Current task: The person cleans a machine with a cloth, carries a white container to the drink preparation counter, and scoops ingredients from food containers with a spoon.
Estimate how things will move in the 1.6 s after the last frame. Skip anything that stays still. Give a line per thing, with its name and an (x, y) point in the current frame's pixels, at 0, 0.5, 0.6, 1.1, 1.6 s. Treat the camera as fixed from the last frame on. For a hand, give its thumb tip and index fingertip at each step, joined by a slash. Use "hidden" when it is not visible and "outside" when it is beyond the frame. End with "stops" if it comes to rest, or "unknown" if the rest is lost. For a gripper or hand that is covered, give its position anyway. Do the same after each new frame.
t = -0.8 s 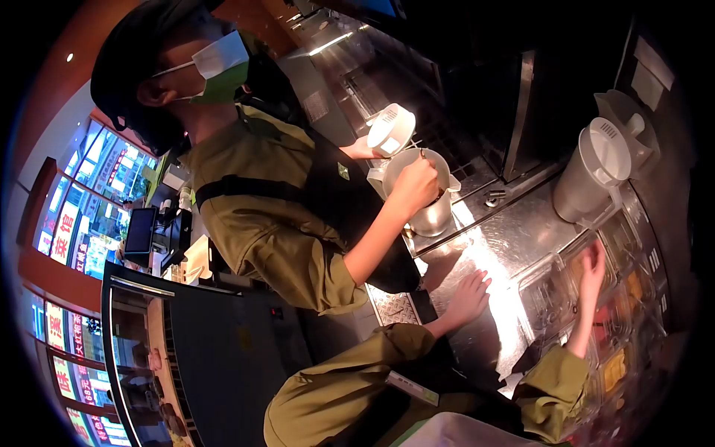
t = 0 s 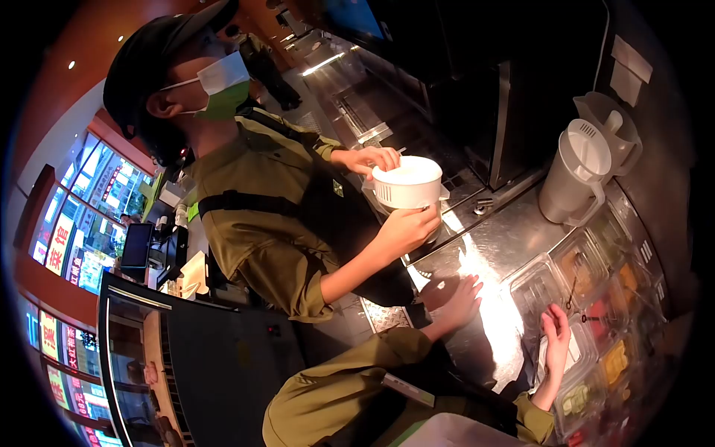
left hand: (480, 300)/(480, 284) (479, 301)/(481, 285) (479, 300)/(481, 285) (446, 288)/(447, 283) (385, 318)/(388, 314)
right hand: (547, 319)/(553, 306) (538, 333)/(542, 320) (532, 337)/(537, 325) (495, 339)/(496, 327) (392, 342)/(393, 330)

